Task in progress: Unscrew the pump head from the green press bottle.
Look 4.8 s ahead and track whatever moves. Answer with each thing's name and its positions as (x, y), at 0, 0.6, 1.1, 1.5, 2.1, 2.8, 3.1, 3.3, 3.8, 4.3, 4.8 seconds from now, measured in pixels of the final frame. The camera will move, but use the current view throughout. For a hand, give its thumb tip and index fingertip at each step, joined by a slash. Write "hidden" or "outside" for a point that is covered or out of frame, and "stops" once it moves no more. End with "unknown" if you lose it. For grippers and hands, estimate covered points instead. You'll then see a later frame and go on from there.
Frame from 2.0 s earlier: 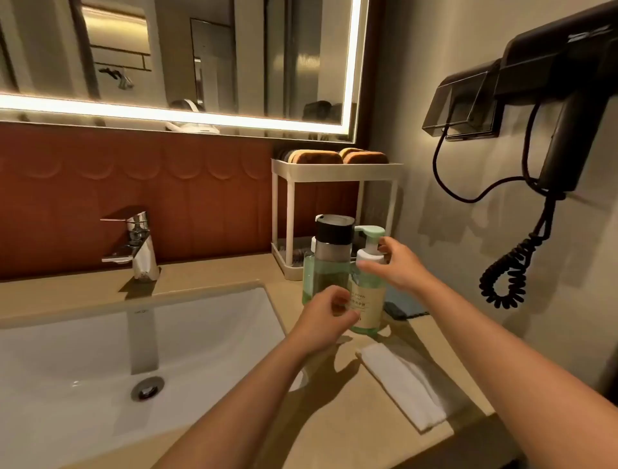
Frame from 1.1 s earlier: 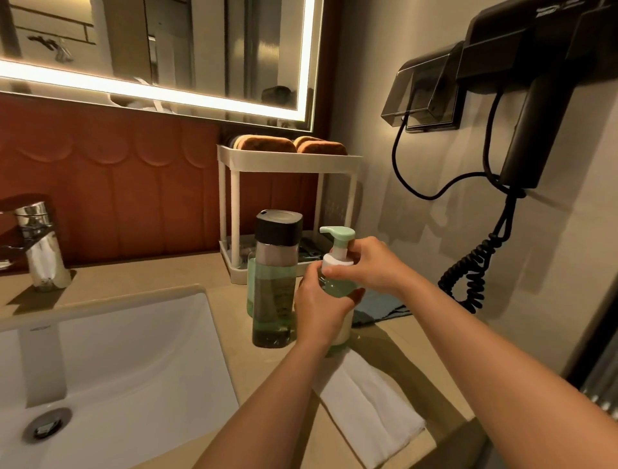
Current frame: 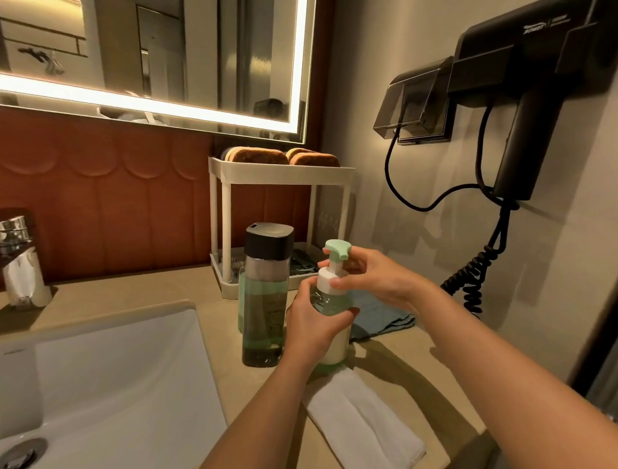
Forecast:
green press bottle: (331, 329) (331, 327) (332, 325) (331, 328) (331, 325) (335, 323) (336, 324) (332, 323) (328, 319) (324, 309) (324, 305)
green pump head: (334, 270) (334, 270) (334, 268) (334, 270) (335, 267) (340, 265) (344, 253) (354, 243) (387, 224) (425, 224) (392, 322)
left hand: (357, 305)/(326, 271) (356, 305)/(324, 272) (354, 307)/(326, 272) (356, 306)/(324, 271) (354, 306)/(329, 270) (353, 305)/(325, 273) (364, 303)/(329, 272) (364, 300)/(327, 271) (351, 297)/(314, 270) (342, 294)/(298, 261) (337, 303)/(308, 270)
right hand: (326, 284)/(320, 251) (321, 288)/(319, 267) (308, 284)/(329, 257) (324, 289)/(324, 257) (309, 293)/(320, 269) (318, 285)/(327, 266) (321, 271)/(331, 250) (333, 256)/(340, 239) (366, 226)/(374, 220) (402, 221)/(417, 215) (381, 342)/(390, 327)

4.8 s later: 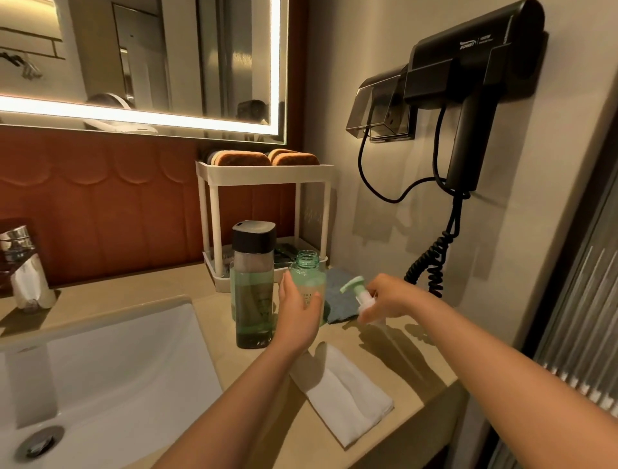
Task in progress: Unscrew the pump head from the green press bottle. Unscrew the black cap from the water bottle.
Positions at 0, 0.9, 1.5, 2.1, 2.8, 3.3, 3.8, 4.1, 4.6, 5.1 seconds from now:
green pump head: (366, 302) (351, 328) stops
clear gray water bottle: (254, 300) (254, 299) (256, 301) (245, 322) stops
black bottle cap: (254, 236) (254, 236) (252, 239) (242, 256) (238, 257) (242, 255) (245, 254) (244, 251) (246, 252) (248, 254)
left hand: (317, 289)/(291, 261) (267, 270)/(230, 245) (284, 266)/(254, 242) (273, 282)/(243, 255) (269, 287)/(244, 258) stops
right hand: (358, 320)/(367, 308) (312, 261)/(316, 256) (220, 227)/(259, 223) (204, 243)/(247, 233) (205, 247)/(237, 238) (205, 253)/(221, 217) (209, 256)/(224, 235) (207, 265)/(209, 220) (223, 267)/(225, 243) (196, 259)/(236, 237)

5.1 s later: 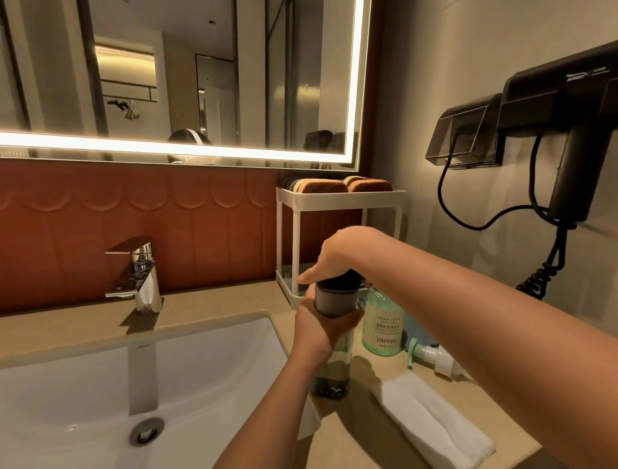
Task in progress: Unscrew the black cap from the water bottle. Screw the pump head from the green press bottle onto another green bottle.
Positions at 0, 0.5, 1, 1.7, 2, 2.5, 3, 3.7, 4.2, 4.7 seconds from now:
clear gray water bottle: (334, 343) (334, 342) (333, 336) (318, 329) (298, 316) (297, 297) (302, 289) stops
black bottle cap: (339, 277) (340, 262) (382, 288) (372, 360) (376, 366) stops
green press bottle: hidden hidden hidden (339, 313) (339, 313) (328, 308) (326, 322) (336, 361) stops
green pump head: (334, 255) (334, 255) (334, 255) (334, 255) (334, 255) (327, 263) (324, 272) (334, 314) (328, 314) (328, 315)
left hand: (362, 310)/(334, 279) (364, 314)/(337, 284) (363, 312)/(336, 280) (349, 303)/(318, 274) (323, 288)/(296, 265) (312, 270)/(293, 255) (309, 253)/(288, 249) (361, 351)/(331, 304) (358, 349)/(333, 312) (358, 353)/(334, 313)
right hand: (296, 279)/(325, 259) (341, 280)/(311, 256) (362, 299)/(370, 266) (363, 370)/(372, 336) (346, 311)/(353, 279) (315, 272)/(327, 262) (315, 289)/(325, 285) (319, 313)/(333, 309) (323, 313)/(323, 303) (315, 313)/(321, 303)

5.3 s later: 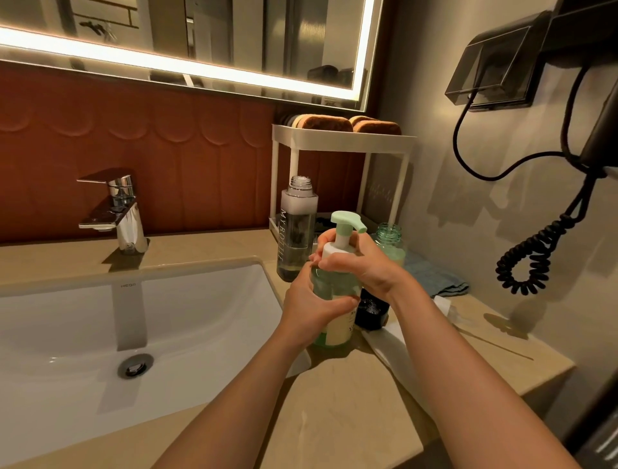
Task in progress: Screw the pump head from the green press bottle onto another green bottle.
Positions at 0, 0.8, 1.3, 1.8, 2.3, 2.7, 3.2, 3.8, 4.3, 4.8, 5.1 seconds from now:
green press bottle: (335, 306) (332, 308) (332, 308) (333, 306) (334, 307) (334, 307) (333, 308) (333, 301) (331, 295) (326, 284) (325, 272)
green pump head: (341, 247) (338, 246) (339, 245) (340, 243) (340, 244) (339, 243) (339, 245) (356, 214) (422, 192) (450, 227) (448, 246)
left hand: (357, 294)/(330, 256) (354, 301)/(334, 259) (352, 302)/(334, 263) (359, 301)/(335, 258) (356, 300)/(333, 261) (358, 299)/(334, 262) (355, 300)/(333, 264) (357, 298)/(335, 261) (355, 293)/(325, 254) (342, 284)/(319, 245) (338, 272)/(308, 240)
right hand: (315, 266)/(316, 250) (326, 254)/(334, 233) (308, 259)/(333, 228) (306, 257)/(344, 227) (312, 257)/(342, 230) (311, 261)/(342, 230) (317, 264)/(345, 225) (342, 228)/(347, 206) (406, 201)/(413, 186) (427, 229)/(432, 227) (425, 245)/(430, 247)

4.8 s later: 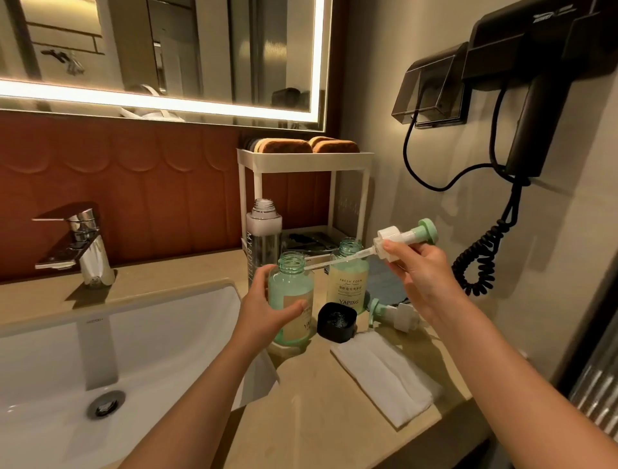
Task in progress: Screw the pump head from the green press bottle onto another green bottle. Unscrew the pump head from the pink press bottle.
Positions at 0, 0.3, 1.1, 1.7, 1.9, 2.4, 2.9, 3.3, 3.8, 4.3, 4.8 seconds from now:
green press bottle: (291, 303) (291, 290) (292, 281) (292, 281) (292, 281) (292, 281) hidden hidden hidden hidden hidden
green pump head: (394, 242) (395, 260) (300, 332) (285, 348) (275, 366) (239, 435) hidden hidden hidden hidden hidden
left hand: (307, 302)/(282, 265) (304, 290)/(274, 260) (274, 295)/(264, 279) (238, 363)/(235, 343) (194, 387)/(197, 363) outside unknown
right hand: (379, 243)/(384, 241) (379, 258)/(386, 259) (289, 346)/(306, 324) (279, 342)/(294, 314) (233, 357)/(246, 327) outside unknown

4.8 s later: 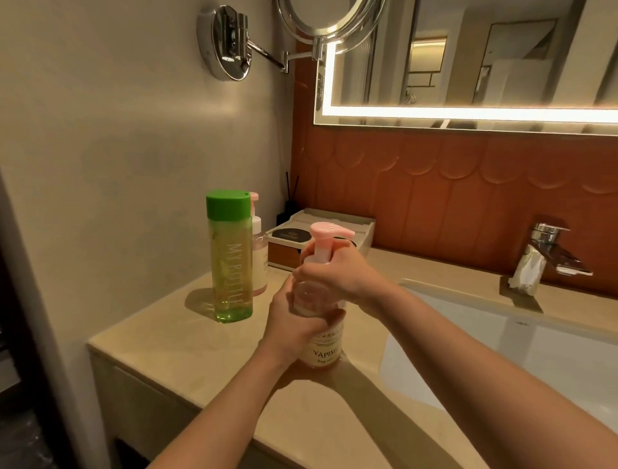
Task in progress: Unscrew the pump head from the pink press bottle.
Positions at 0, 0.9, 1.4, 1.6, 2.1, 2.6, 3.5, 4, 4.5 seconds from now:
pink press bottle: (320, 326) (322, 330) (321, 330) (323, 333) (326, 335) stops
pink pump head: (323, 254) (325, 262) (326, 261) (326, 260) (331, 267) (334, 264) stops
left hand: (337, 318)/(317, 280) (343, 322)/(341, 284) (342, 321)/(331, 285) (339, 330)/(330, 292) (346, 328)/(338, 283) (349, 335)/(335, 299) (344, 333)/(335, 288) (360, 334)/(337, 286) (340, 336)/(333, 297)
right hand: (291, 269)/(297, 262) (304, 280)/(304, 277) (289, 266)/(303, 257) (294, 269)/(309, 259) (321, 288)/(312, 259) (302, 274)/(317, 244) (317, 291)/(321, 233) (317, 288)/(324, 242) (308, 281)/(323, 247)

